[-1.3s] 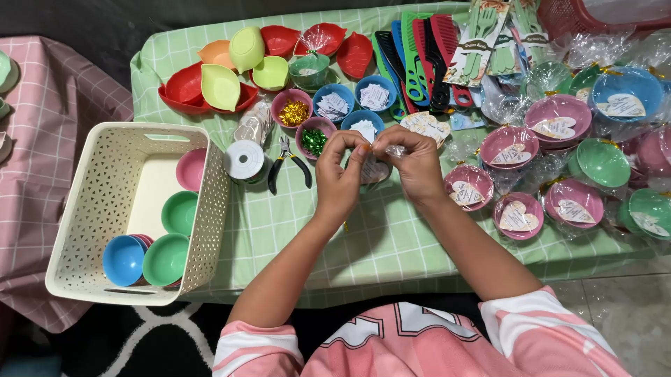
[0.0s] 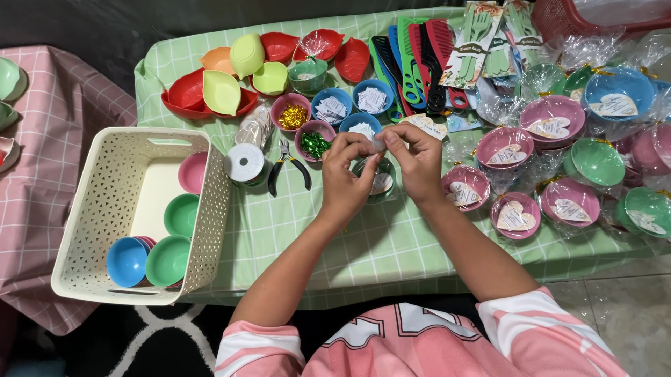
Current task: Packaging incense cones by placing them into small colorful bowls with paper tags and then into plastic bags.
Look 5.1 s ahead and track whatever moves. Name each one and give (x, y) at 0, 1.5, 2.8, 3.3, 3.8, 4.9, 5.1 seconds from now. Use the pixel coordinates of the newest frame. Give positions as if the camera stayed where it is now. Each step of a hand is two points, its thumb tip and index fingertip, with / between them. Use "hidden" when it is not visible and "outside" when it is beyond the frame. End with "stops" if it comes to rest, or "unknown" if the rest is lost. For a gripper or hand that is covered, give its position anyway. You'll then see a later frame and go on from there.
left hand: (381, 155)/(377, 155) (387, 162)/(385, 158) (361, 148)/(361, 155) (360, 148)/(361, 157) (361, 151)/(360, 156) (357, 145)/(359, 146) (350, 144)/(355, 151)
right hand: (387, 131)/(378, 137) (387, 130)/(378, 132) (368, 152)/(366, 146) stops

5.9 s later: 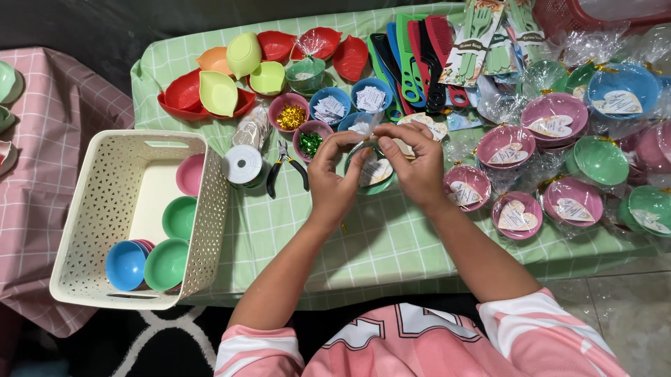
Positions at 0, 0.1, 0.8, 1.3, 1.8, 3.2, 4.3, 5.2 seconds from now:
green bowl with tag in clear bag: (371, 170) (369, 169) (369, 175) (359, 174) (363, 180) (616, 159) (622, 154) (622, 154)
left hand: (368, 147)/(363, 140) (367, 148)/(364, 140) (361, 143)/(360, 147) (358, 143)/(356, 150) (373, 149)/(368, 152) (342, 139)/(346, 140) (356, 144)/(358, 146) (372, 163)/(384, 158)
right hand: (382, 138)/(377, 132) (374, 141)/(378, 131) (379, 140)/(375, 143) (373, 141)/(376, 141) (384, 133)/(383, 135) (655, 143)/(664, 142) (628, 1)/(615, 12) (574, 118)/(558, 108)

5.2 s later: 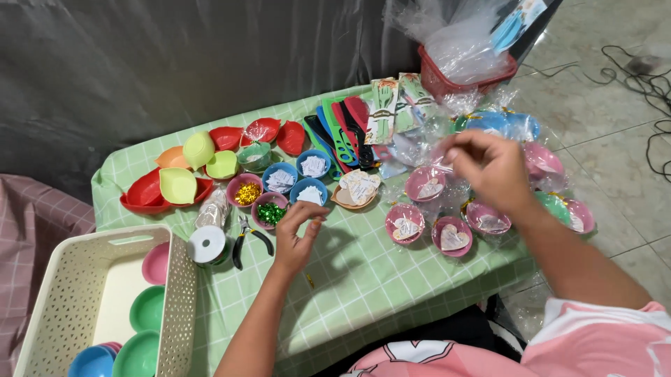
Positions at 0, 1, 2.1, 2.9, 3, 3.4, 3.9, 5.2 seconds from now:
small pink bowl: (158, 265) (158, 265) (158, 265) (158, 265) (154, 260) (144, 248) (307, 181) (319, 188)
clear plastic bag: (446, 191) (326, 259) (327, 257) (348, 237) (347, 235) (342, 257) (337, 254) (332, 251)
left hand: (319, 217)/(330, 211) (312, 215)/(312, 207) (314, 212)/(313, 226) (148, 265)/(142, 260) (141, 262)/(131, 256) (113, 257)/(108, 228) (290, 192)/(281, 164) (312, 204)/(295, 174)
right hand: (451, 154)/(439, 149) (330, 215)/(319, 186) (330, 228)/(328, 229) (338, 202)/(331, 206) (336, 201)/(330, 206) (328, 221)/(325, 221) (330, 219)/(322, 219) (333, 213)/(335, 201)

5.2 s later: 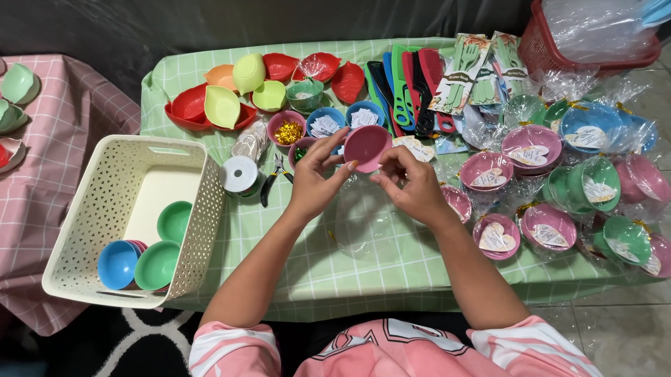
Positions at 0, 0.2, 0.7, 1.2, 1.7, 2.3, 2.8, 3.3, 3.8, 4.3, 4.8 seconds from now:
small pink bowl: (368, 149) (366, 148) (366, 150) (366, 152) (373, 159) (326, 128) (353, 158) (355, 161) (354, 165) (348, 149) (352, 161)
clear plastic bag: (362, 218) (367, 218) (374, 221) (380, 219) (392, 211) (352, 181) (363, 217) (358, 216) (364, 222) (366, 208) (361, 207)
heart-shaped paper tag: hidden hidden hidden hidden hidden (407, 156) (408, 155) (415, 143) (351, 158) (353, 146) (358, 155)
left hand: (355, 163)/(344, 126) (355, 164)/(347, 129) (355, 166)/(348, 129) (355, 166)/(349, 129) (360, 173)/(358, 137) (311, 145)/(310, 115) (339, 174)/(343, 134) (344, 179)/(348, 137) (346, 179)/(349, 137) (334, 154)/(337, 130) (337, 152)/(343, 136)
right hand: (373, 178)/(380, 166) (374, 180)/(376, 162) (376, 180)/(381, 158) (378, 176)/(382, 158) (385, 162)/(387, 133) (401, 151)/(405, 141) (409, 169)/(417, 152) (424, 132)/(421, 132) (342, 146)/(340, 153) (368, 148)/(359, 119) (370, 151)/(369, 137)

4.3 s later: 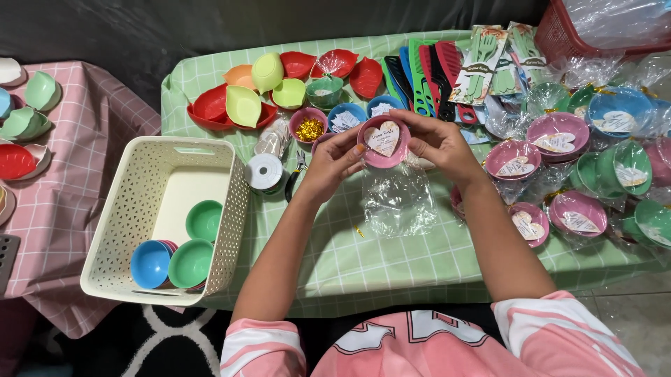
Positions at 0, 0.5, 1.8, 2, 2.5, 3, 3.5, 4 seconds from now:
small pink bowl: (384, 141) (386, 155) (390, 170) (394, 173) (391, 184) (404, 187) (389, 192) (376, 195)
clear plastic bag: (398, 201) (393, 200) (399, 204) (396, 207) (385, 210) (411, 201) (391, 192) (378, 186)
heart-shaped paper tag: (384, 139) (388, 149) (389, 164) (394, 169) (393, 181) (405, 186) (396, 190) (379, 191)
left hand: (364, 148)/(365, 125) (368, 146)/(372, 131) (372, 149)/(366, 153) (375, 151)/(370, 153) (378, 154)/(370, 155) (373, 147)/(373, 140) (386, 157)/(390, 146) (372, 146)/(367, 150)
right hand: (402, 140)/(392, 112) (402, 144)/(399, 130) (404, 142)/(402, 147) (406, 143)/(408, 152) (402, 149)/(406, 161) (418, 134)/(413, 142) (404, 144)/(401, 151) (392, 155)/(386, 144)

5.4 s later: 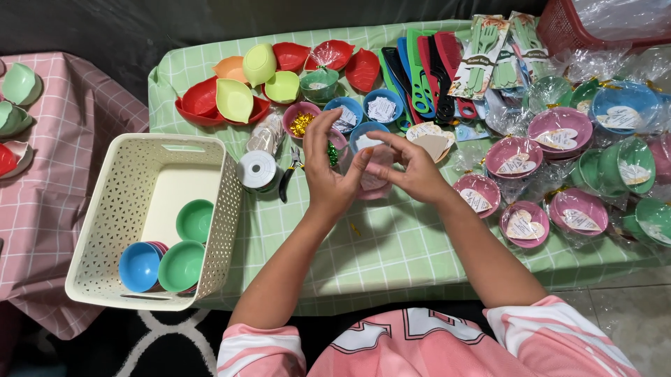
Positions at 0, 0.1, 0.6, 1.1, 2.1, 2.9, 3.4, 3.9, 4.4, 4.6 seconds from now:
small pink bowl: (371, 178) (373, 170) (379, 168) (369, 187) (383, 175) (382, 190) (374, 193) (384, 185) stops
left hand: (369, 146)/(341, 111) (379, 150)/(346, 115) (377, 149)/(372, 142) (374, 149)/(367, 154) (393, 157)/(387, 144) (367, 142)/(367, 140) (361, 138)/(359, 144) (379, 147)/(377, 149) (377, 146)/(377, 144) (360, 138)/(364, 135)
right hand: (373, 171)/(369, 132) (378, 157)/(374, 128) (390, 138)/(373, 141) (370, 164)/(358, 163) (402, 138)/(387, 144) (374, 162)/(376, 172) (368, 166)/(366, 173) (385, 151)/(380, 156) (380, 157)/(383, 165) (379, 156)/(380, 163)

